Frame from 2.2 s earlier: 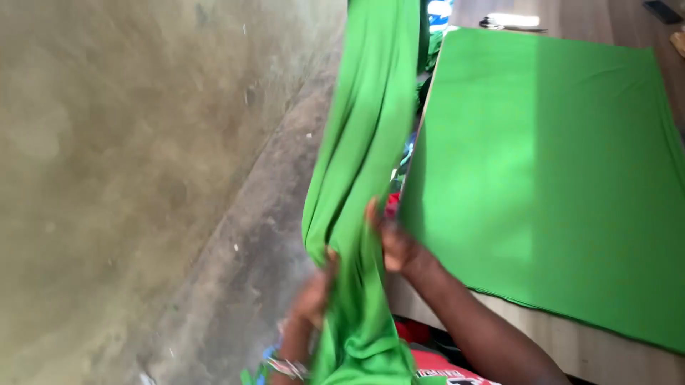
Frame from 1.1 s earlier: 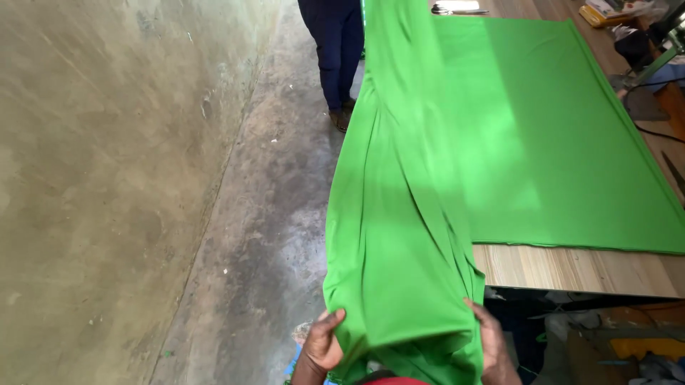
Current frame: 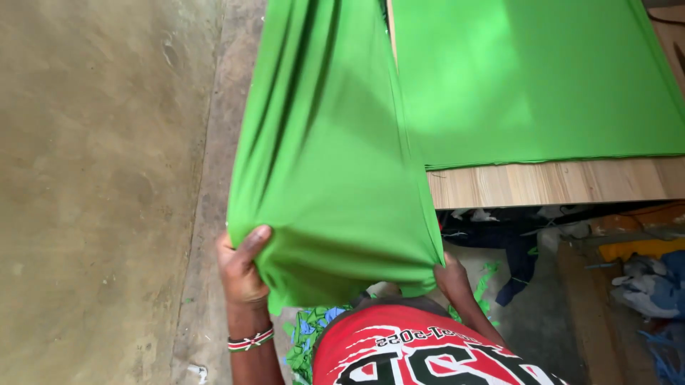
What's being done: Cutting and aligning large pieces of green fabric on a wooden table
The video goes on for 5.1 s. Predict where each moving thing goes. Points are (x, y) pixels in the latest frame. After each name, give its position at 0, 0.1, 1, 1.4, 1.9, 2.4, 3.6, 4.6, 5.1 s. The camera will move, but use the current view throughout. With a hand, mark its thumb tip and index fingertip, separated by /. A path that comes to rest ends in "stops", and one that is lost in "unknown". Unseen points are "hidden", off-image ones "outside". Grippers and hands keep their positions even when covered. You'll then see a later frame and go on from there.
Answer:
long green fabric sheet: (332, 150) (316, 150) (337, 90) (344, 103) (360, 87) (350, 103) (312, 112) (287, 96) (280, 107)
left hand: (271, 229)/(266, 220) (248, 219)/(242, 209) (348, 162)/(338, 152) (341, 104)/(335, 105) (361, 164)/(360, 169) (319, 175)/(326, 170) (328, 184)/(331, 180) (314, 184)/(317, 185) (318, 196)/(320, 190)
right hand: (433, 264)/(431, 254) (430, 267)/(426, 255) (378, 245)/(387, 251) (396, 260)/(406, 263) (425, 196)/(409, 195) (430, 150)/(424, 154) (348, 214)/(349, 213) (329, 201)/(328, 191) (319, 206)/(318, 198)

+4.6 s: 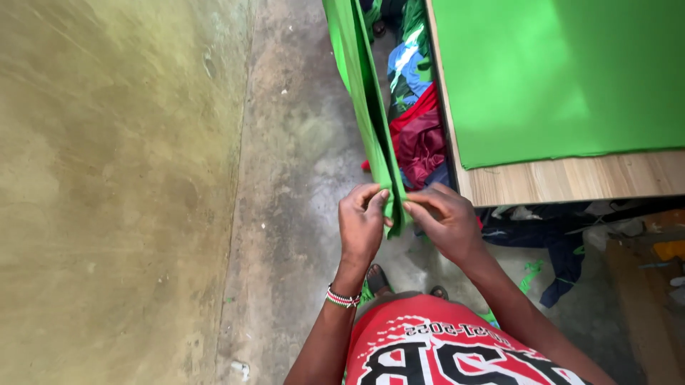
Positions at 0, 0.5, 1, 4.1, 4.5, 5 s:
long green fabric sheet: (366, 107) (356, 118) (358, 135) outside outside (555, 36)
left hand: (388, 190)/(390, 191) (388, 201)/(389, 196) (377, 213)/(382, 206) unknown
right hand: (406, 206)/(405, 197) (395, 210)/(395, 203) (385, 225)/(384, 222) outside outside outside

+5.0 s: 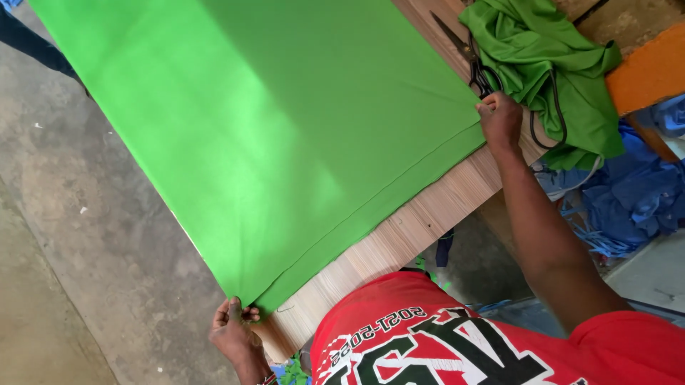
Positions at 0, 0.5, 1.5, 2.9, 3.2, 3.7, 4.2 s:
long green fabric sheet: (268, 123) (279, 135) (301, 151) (294, 142) (294, 133) (297, 129) (306, 153)
left hand: (234, 300)/(235, 302) (247, 311)/(245, 314) (252, 315)/(250, 321) (245, 305)/(246, 314) (254, 294)/(243, 313) (256, 295)/(247, 310) (256, 296)/(240, 308)
right hand: (478, 106)/(484, 106) (489, 116)/(497, 118) (495, 121)/(503, 121) (516, 117)/(506, 117) (503, 120)/(512, 110) (494, 124)/(514, 107) (489, 128)/(511, 111)

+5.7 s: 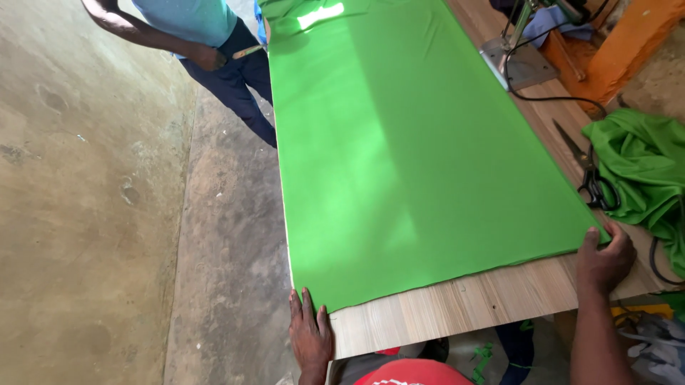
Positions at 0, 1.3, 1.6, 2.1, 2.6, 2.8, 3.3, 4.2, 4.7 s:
long green fabric sheet: (401, 155) (396, 148) (390, 146) (395, 144) (391, 146) stops

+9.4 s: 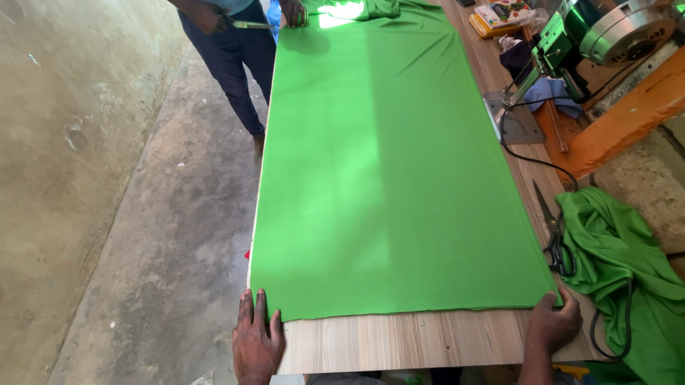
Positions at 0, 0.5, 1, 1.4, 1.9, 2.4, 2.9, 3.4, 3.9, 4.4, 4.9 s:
long green fabric sheet: (387, 160) (388, 162) (382, 165) (364, 167) (357, 177) (355, 183) (357, 183) (365, 185) stops
right hand: (553, 297)/(560, 290) (555, 299)/(562, 292) (554, 300)/(563, 292) (533, 313)/(557, 315) (500, 334)/(514, 329) (499, 334)/(509, 326) (496, 338)/(505, 329) (495, 339)/(504, 329) (494, 341)/(503, 331) stops

